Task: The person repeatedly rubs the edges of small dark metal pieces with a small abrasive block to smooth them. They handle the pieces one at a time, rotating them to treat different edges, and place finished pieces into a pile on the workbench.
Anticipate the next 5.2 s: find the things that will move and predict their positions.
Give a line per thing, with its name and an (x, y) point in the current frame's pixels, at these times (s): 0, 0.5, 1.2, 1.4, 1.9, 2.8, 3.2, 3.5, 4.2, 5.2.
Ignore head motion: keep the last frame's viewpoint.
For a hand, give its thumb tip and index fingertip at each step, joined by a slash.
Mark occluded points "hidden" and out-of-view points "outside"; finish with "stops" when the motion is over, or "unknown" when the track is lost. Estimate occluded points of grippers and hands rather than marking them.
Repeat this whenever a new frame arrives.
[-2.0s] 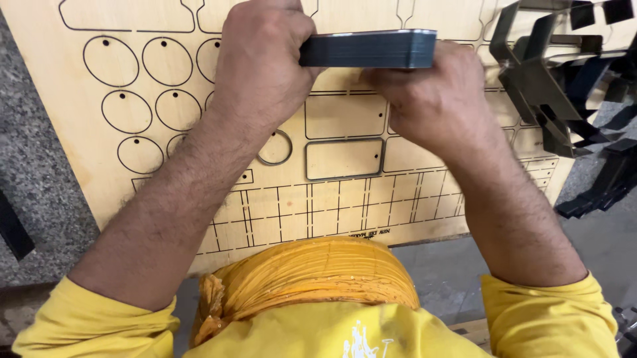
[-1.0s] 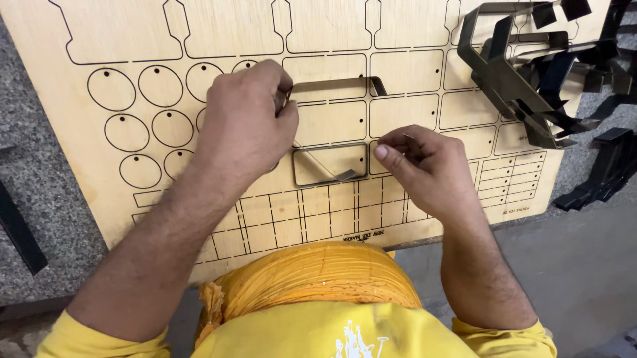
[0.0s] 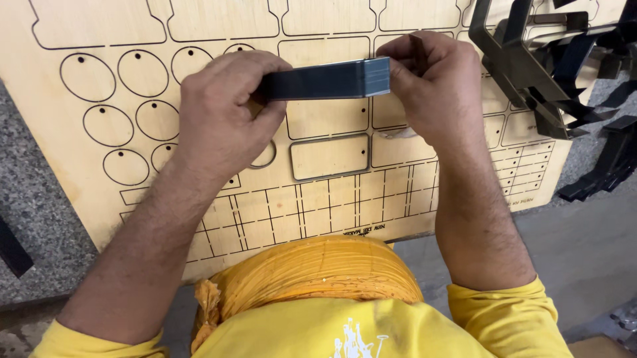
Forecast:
bent dark steel strip: (323, 81) (331, 82) (329, 83) (331, 81) (335, 83) (334, 91) (336, 91) (337, 93) (339, 97) (331, 91)
thin pointed hand tool: (417, 48) (423, 51) (418, 50) (419, 47) (418, 53) (430, 51) (453, 68) (470, 81) (466, 71) (369, 49)
left hand: (283, 88)/(287, 66) (284, 96)/(289, 66) (283, 92)/(288, 65) (284, 91)/(289, 61) (297, 96)/(293, 67) (287, 90)/(287, 82) (284, 95)/(288, 89) (283, 98)/(287, 89) (285, 93)/(290, 90) (283, 88)/(279, 89)
right hand: (382, 61)/(380, 53) (392, 61)/(387, 56) (387, 59)/(384, 56) (389, 59)/(387, 56) (386, 60)/(383, 58) (404, 49)/(406, 20) (366, 98)/(374, 99) (363, 94)/(370, 85) (357, 91)/(355, 87) (363, 43)/(366, 43)

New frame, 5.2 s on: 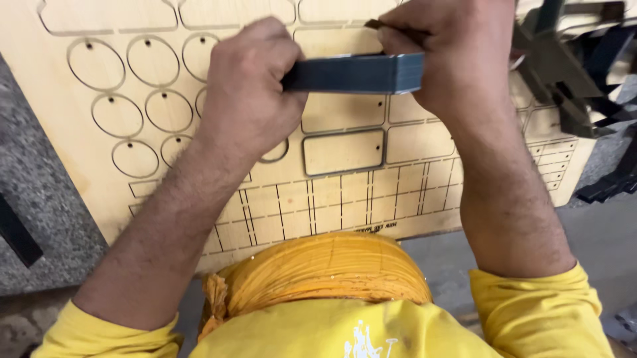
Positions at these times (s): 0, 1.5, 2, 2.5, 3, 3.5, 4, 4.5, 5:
bent dark steel strip: (352, 75) (632, 4) hidden hidden hidden hidden hidden hidden hidden
bent dark steel strip: hidden hidden outside outside (326, 31) (322, 82) (332, 75) (352, 58) (361, 49)
thin pointed hand tool: (396, 31) (448, 141) (456, 138) (455, 138) (463, 143) (464, 123) (428, 42) (439, 38) (444, 36)
left hand: (301, 70)/(298, 70) (618, 37)/outside unknown
right hand: (390, 25)/(393, 23) (432, 143)/(433, 134) (440, 143)/(441, 132) (442, 143)/(442, 133) (449, 145)/(451, 136) (442, 125)/(448, 111) (404, 43)/(412, 41) (411, 28)/(422, 53) (422, 37)/(416, 40)

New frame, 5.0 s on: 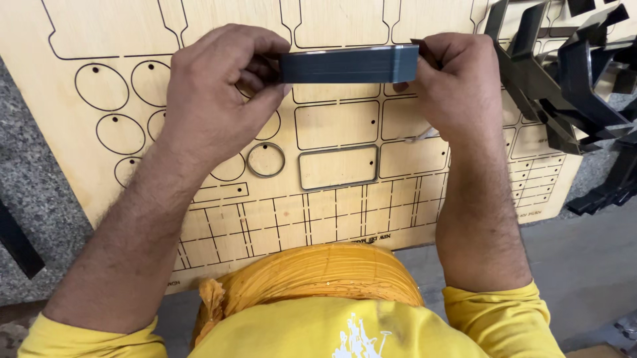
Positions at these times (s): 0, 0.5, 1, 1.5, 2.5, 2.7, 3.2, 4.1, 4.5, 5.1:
bent dark steel strip: (346, 66) (343, 67) (340, 69) (343, 66) (344, 68) (344, 68) (349, 71) (352, 74) (348, 63) (326, 116)
thin pointed hand tool: (426, 52) (422, 51) (418, 53) (421, 51) (423, 56) (392, 103) (437, 134) (446, 118) (450, 112) (426, 142)
left hand: (284, 80)/(283, 49) (286, 84)/(283, 48) (305, 82)/(300, 53) (291, 79)/(295, 60) (303, 75)/(292, 65) (303, 75)/(292, 65) (305, 79)/(283, 72) (301, 80)/(284, 77) (303, 75)/(284, 68) (313, 161)/(303, 100)
right hand: (404, 53)/(399, 56) (403, 49)/(397, 52) (400, 50)/(395, 57) (401, 49)/(395, 56) (409, 58)/(410, 53) (386, 90)/(383, 82) (358, 87)/(348, 84) (364, 95)/(346, 87) (362, 91)/(337, 80) (399, 140)/(395, 126)

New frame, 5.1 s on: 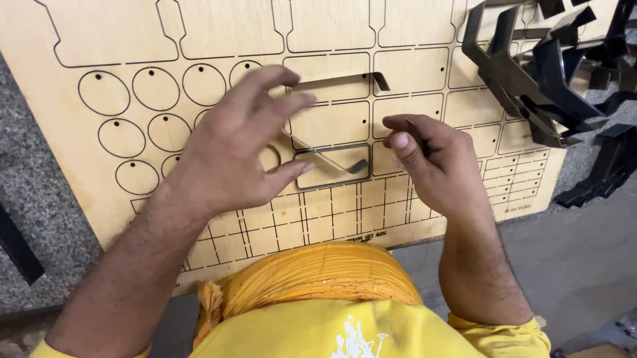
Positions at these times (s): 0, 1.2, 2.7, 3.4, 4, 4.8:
bent dark steel strip: (323, 114) (346, 86) (341, 98) (340, 99) (339, 102) (341, 105)
thin pointed hand tool: (418, 137) (421, 70) (411, 79) (409, 79) (416, 78) (461, 71)
left hand: (312, 154)/(303, 97) (300, 99)/(290, 101) (295, 108)/(293, 91) (292, 110)/(291, 93) (291, 114)/(286, 100) (291, 113)/(287, 101)
right hand: (392, 136)/(388, 123) (391, 73)/(396, 87) (377, 79)/(402, 102) (376, 84)/(400, 102) (409, 76)/(400, 68) (354, 96)/(357, 92)

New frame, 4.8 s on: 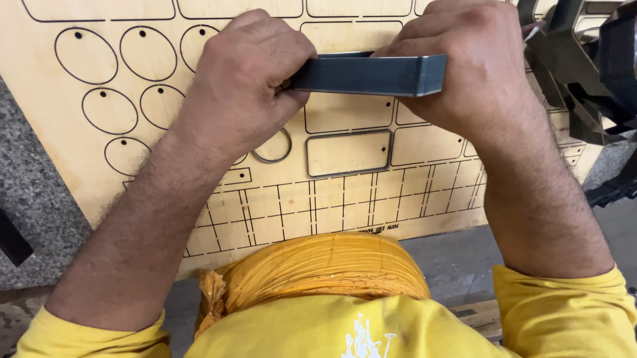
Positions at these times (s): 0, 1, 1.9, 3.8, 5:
bent dark steel strip: (364, 75) (368, 81) (353, 58) hidden hidden
thin pointed hand tool: (527, 33) (519, 29) (482, 80) (466, 149) (447, 67)
left hand: (302, 83)/(298, 68) (305, 82)/(296, 75) (302, 79)/(293, 61) outside (286, 38)/(283, 42)
right hand: (381, 64)/(385, 59) (375, 67)/(382, 63) (476, 82)/(478, 79) (460, 148)/(458, 148) (411, 66)/(422, 68)

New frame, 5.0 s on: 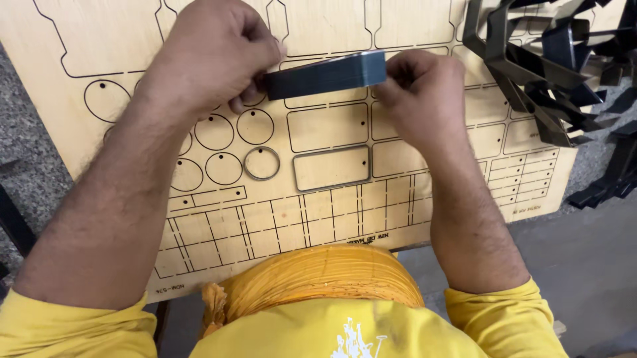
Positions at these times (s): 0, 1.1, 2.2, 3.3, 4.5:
thin pointed hand tool: (398, 72) hidden hidden (394, 100) (421, 136)
left hand: (270, 53)/(267, 57) (283, 86)/(280, 60) (306, 72)/(295, 52) (303, 79)/(291, 67) (296, 79)/(288, 76)
right hand: (369, 72)/(380, 74) (372, 68)/(384, 84) (368, 67)/(385, 84) (381, 90)/(377, 82) (355, 97)/(340, 89)

